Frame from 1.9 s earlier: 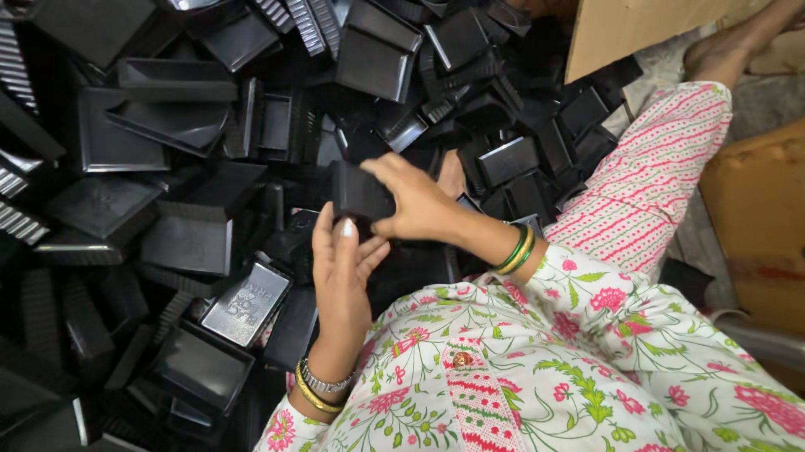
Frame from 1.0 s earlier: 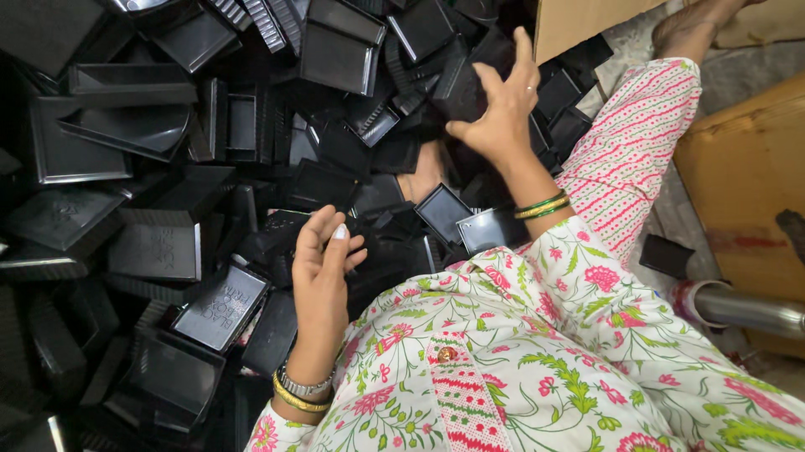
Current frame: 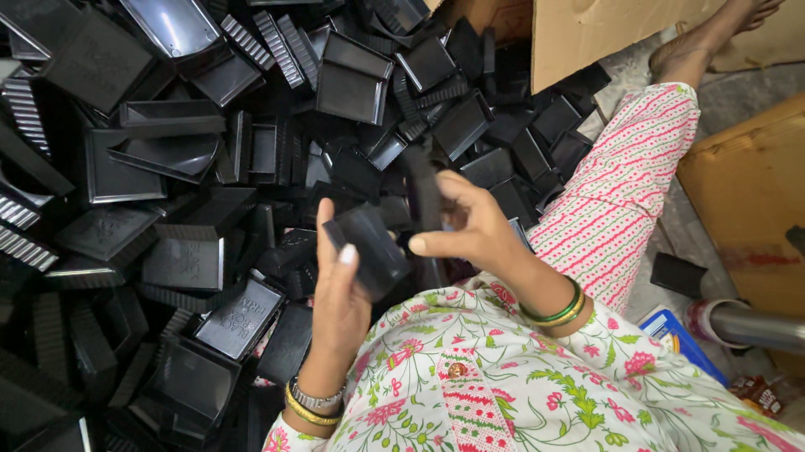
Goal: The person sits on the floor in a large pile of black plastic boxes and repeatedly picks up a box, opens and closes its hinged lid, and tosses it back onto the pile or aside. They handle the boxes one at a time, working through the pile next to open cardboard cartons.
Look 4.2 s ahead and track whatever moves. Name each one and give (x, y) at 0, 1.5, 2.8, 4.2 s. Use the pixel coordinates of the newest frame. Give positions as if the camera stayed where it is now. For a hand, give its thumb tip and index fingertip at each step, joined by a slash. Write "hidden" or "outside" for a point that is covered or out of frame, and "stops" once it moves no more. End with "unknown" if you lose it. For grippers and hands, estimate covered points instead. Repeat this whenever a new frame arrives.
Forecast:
left hand: (350, 251)/(331, 203) (370, 253)/(354, 222) (354, 240)/(334, 201) (363, 244)/(368, 222)
right hand: (415, 245)/(405, 198) (432, 170)/(423, 150) (389, 229)/(378, 207) (529, 113)/(534, 105)

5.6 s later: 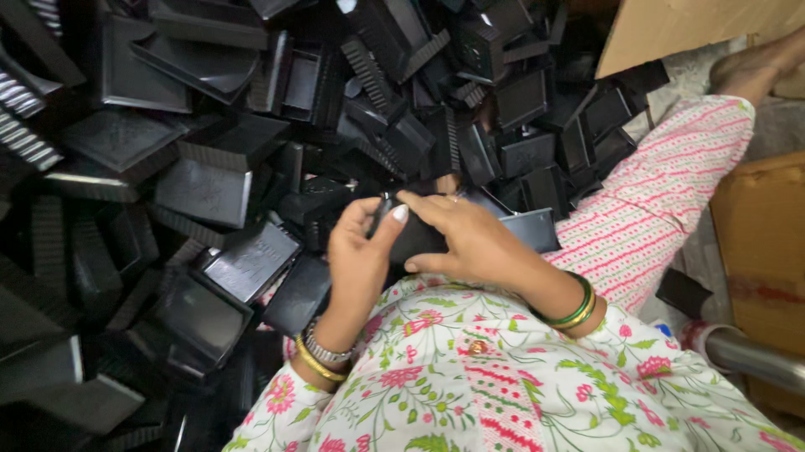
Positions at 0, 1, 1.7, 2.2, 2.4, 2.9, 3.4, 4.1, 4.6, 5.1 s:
ribbed black box half: hidden (335, 155) (419, 137) hidden hidden hidden hidden hidden hidden hidden
ribbed black plastic box: hidden hidden hidden (217, 87) (265, 101) (406, 216) (413, 211) (412, 214) hidden hidden
left hand: (398, 212)/(394, 207) (326, 211)/(314, 187) (346, 212)/(323, 184) (328, 222)/(312, 196) (323, 220)/(308, 197) (352, 211)/(384, 173) (382, 216)/(357, 168) (400, 224)/(371, 173) (379, 206)/(378, 178) (371, 210)/(372, 187)
right hand: (419, 265)/(409, 197) (350, 185)/(329, 127) (409, 188)/(418, 112) (243, 136)/(210, 60) (290, 145)/(258, 67) (415, 264)/(407, 194) (446, 205)/(421, 174) (425, 267)/(414, 193) (770, 78)/(771, 53) (383, 169)/(374, 132)

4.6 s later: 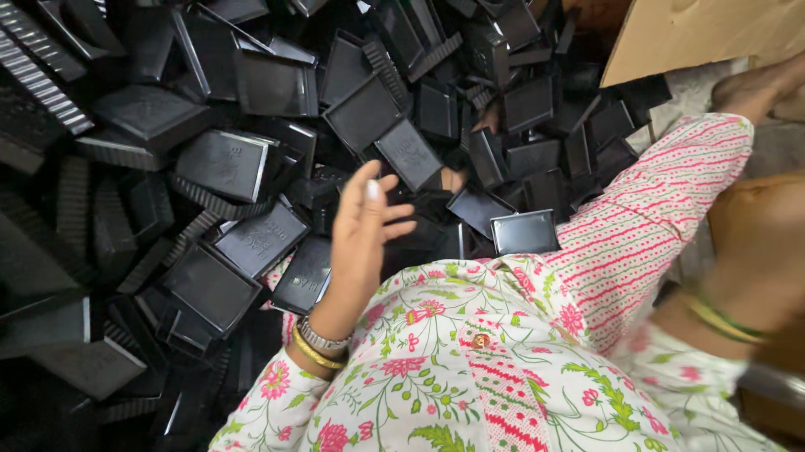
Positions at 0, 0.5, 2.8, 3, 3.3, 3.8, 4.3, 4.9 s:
black plastic box lid: hidden hidden hidden hidden hidden hidden (444, 130) (396, 183)
left hand: (373, 192)/(375, 167) (365, 197)/(369, 177) (143, 52)/(86, 12) outside (215, 51)/(140, 31) (384, 152)/(345, 105) (451, 261)/(450, 222) (403, 199)/(395, 161)
right hand: (735, 87)/(738, 65) (380, 159)/(373, 123) unknown

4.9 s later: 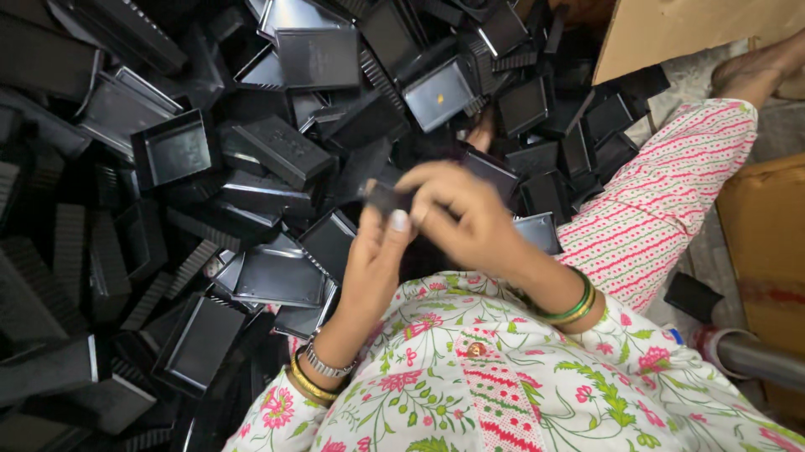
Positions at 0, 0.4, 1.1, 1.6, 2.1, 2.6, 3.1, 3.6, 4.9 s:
black plastic box lid: (387, 201) (373, 233) (406, 241) (436, 248) hidden hidden hidden hidden hidden
ribbed black box half: (362, 122) (363, 114) (428, 228) (441, 240) hidden hidden hidden hidden hidden
flat black box lid: (318, 58) (318, 58) (318, 58) (318, 58) (318, 58) (362, 98) (350, 102) (382, 241) (455, 192)
left hand: (393, 218)/(384, 181) (336, 208)/(354, 174) (405, 235)/(389, 187) (404, 229)/(416, 204) (377, 215)/(388, 190) (358, 212)/(372, 191) (352, 204)/(359, 181) (378, 233)/(378, 199) (367, 214)/(371, 183)
right hand: (420, 212)/(424, 208) (387, 116)/(390, 79) (455, 262)/(440, 212) (471, 262)/(458, 230) (684, 88)/(698, 73) (397, 115)/(396, 88) (369, 119)/(381, 78) (398, 221)/(373, 197) (491, 199)/(489, 176)

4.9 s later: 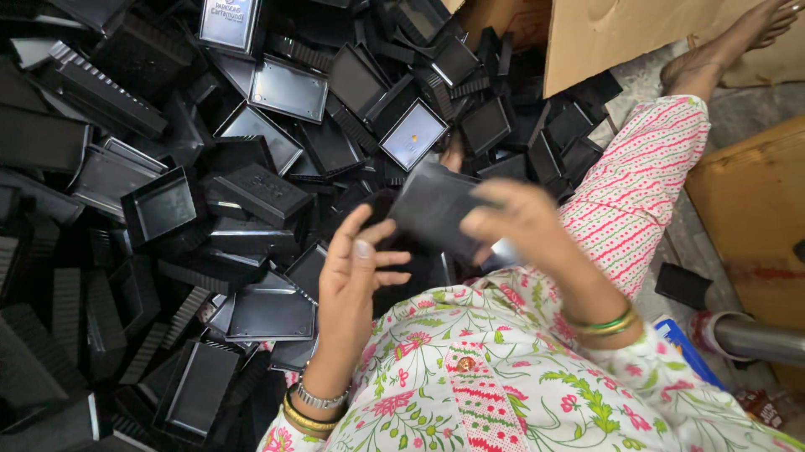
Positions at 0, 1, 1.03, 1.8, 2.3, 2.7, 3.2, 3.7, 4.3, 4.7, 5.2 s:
flat black box lid: (440, 211) (388, 185) (391, 194) (324, 251) (355, 259) (358, 257) (372, 254) (604, 80) hidden hidden hidden
black box half with yellow spot: (414, 134) (414, 134) (414, 134) (414, 134) (381, 220) (373, 227) (379, 246) (603, 74) hidden hidden hidden
ribbed black box half: hidden hidden hidden hidden hidden hidden hidden hidden (388, 221) (384, 231) (357, 238)
left hand: (362, 243)/(363, 212) (330, 245)/(319, 218) (338, 244)/(325, 216) (276, 264)/(290, 212) (349, 252)/(323, 209) (358, 255)/(326, 209) (368, 253)/(344, 211) (347, 232)/(340, 202) (328, 240)/(312, 213) (346, 234)/(364, 209) (377, 255)/(344, 207)
right hand: (483, 215)/(479, 193) (415, 187)/(409, 177) (419, 186)/(416, 178) (433, 167)/(421, 145) (412, 205)/(394, 188) (397, 262)/(381, 212) (394, 282)/(379, 224) (572, 136)/(574, 115) (400, 210)/(392, 170) (409, 207)/(391, 189) (383, 270)/(377, 221)

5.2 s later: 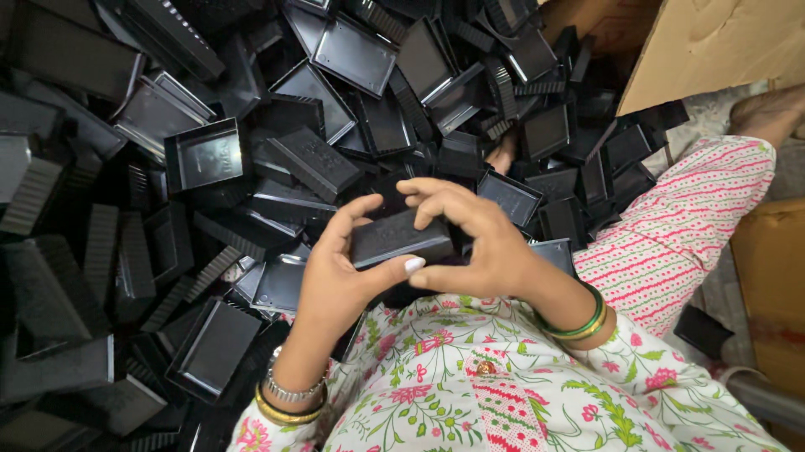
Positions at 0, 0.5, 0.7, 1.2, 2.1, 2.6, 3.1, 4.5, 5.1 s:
ribbed black box half: (400, 239) (489, 190) (497, 203) (499, 182) (429, 231) (462, 202) hidden hidden hidden
glossy black box lid: (353, 56) (353, 56) (349, 64) (441, 179) (426, 239) (465, 207) hidden hidden hidden
embossed ribbed black box half: hidden hidden hidden hidden hidden hidden hidden (474, 178) (443, 199)
black plastic box lid: hidden hidden hidden hidden (321, 61) (321, 61) (321, 61) (330, 50) (417, 208)
left hand: (416, 259)/(389, 202) (354, 93)/(348, 53) (335, 68)/(332, 48) (414, 182)/(408, 149) (428, 253)/(398, 189) (400, 227)/(400, 194) (389, 225)/(394, 196) (341, 87)/(306, 15) (432, 228)/(401, 167)
right hand: (423, 278)/(427, 227) (489, 219)/(494, 198) (492, 225)/(500, 207) (517, 198)/(511, 158) (432, 271)/(425, 210) (492, 206)/(489, 203) (418, 145)/(428, 134) (463, 228)/(486, 156) (441, 248)/(448, 175)

